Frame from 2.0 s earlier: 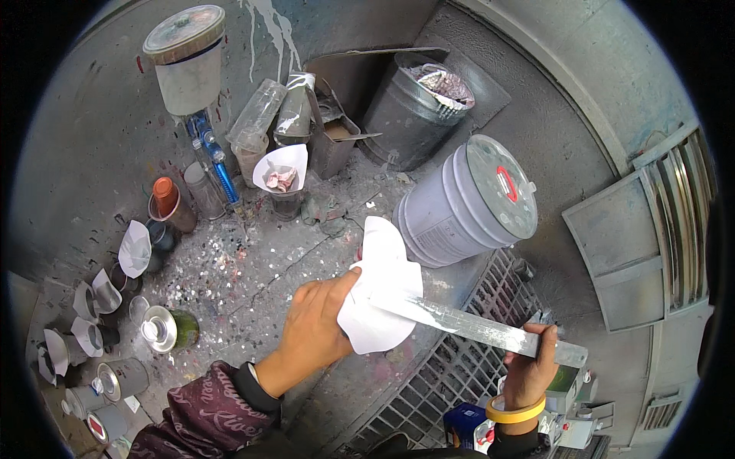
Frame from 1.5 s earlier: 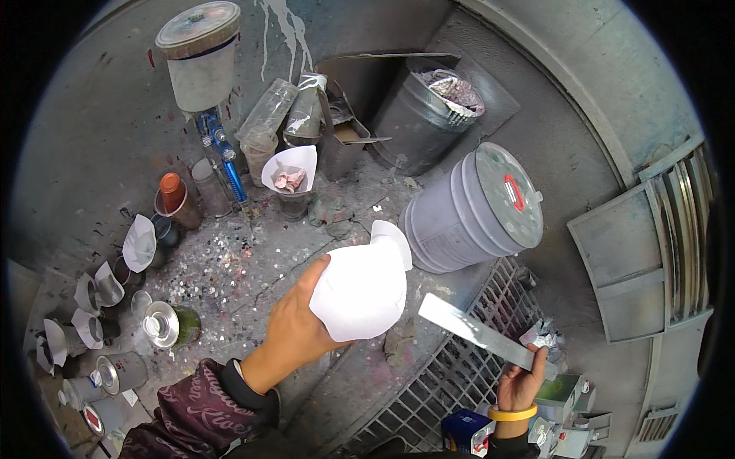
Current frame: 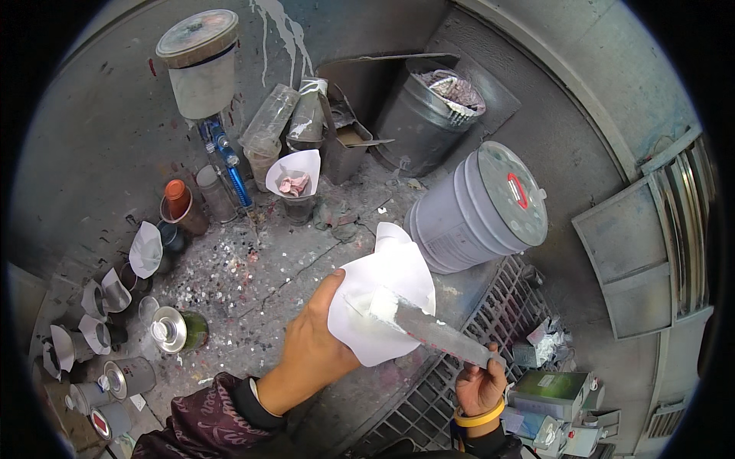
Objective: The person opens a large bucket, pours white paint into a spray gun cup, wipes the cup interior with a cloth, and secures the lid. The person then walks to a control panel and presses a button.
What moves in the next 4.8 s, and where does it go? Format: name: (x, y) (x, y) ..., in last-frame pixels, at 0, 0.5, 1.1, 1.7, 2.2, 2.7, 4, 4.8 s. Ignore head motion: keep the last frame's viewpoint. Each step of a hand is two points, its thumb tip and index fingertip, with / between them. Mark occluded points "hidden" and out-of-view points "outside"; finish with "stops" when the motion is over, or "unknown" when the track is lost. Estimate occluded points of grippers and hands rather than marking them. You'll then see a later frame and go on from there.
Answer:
flat metal stirring stick: (436, 333) (461, 327) hidden hidden hidden hidden hidden hidden
white paper cone strainer: (377, 305) (338, 275) (303, 298) (335, 324) (411, 242) (396, 254) stops
clear plastic cup of white paint: hidden hidden hidden hidden (257, 287) (181, 245) (198, 226) (198, 226)
left hand: (381, 341)/(334, 272) (347, 323)/(291, 253) (318, 342)/(262, 280) (331, 346)/(302, 286) (282, 313)/(223, 265) (208, 252)/(170, 248) unknown
right hand: (494, 361)/(493, 345) (507, 368)/(508, 351) (417, 124)/(426, 108) (377, 291)/(381, 284) (441, 251)/(449, 248) (521, 399)/(484, 369) unknown

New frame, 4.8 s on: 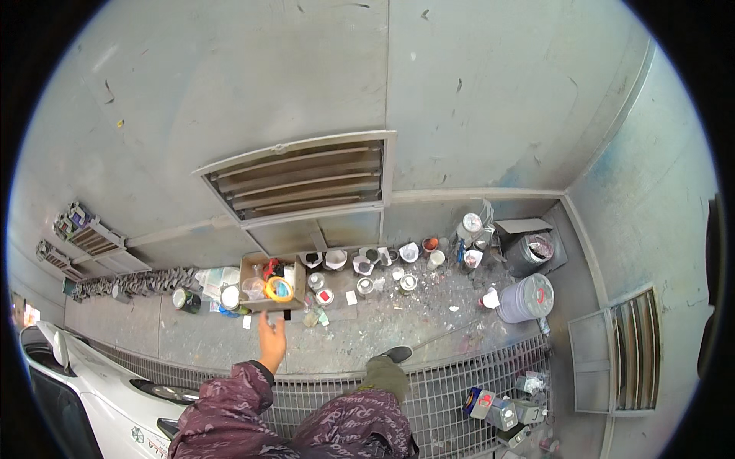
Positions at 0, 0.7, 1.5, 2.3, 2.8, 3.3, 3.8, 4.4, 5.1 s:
left hand: (285, 323)/(274, 315) (415, 376)/(409, 366) outside outside unknown

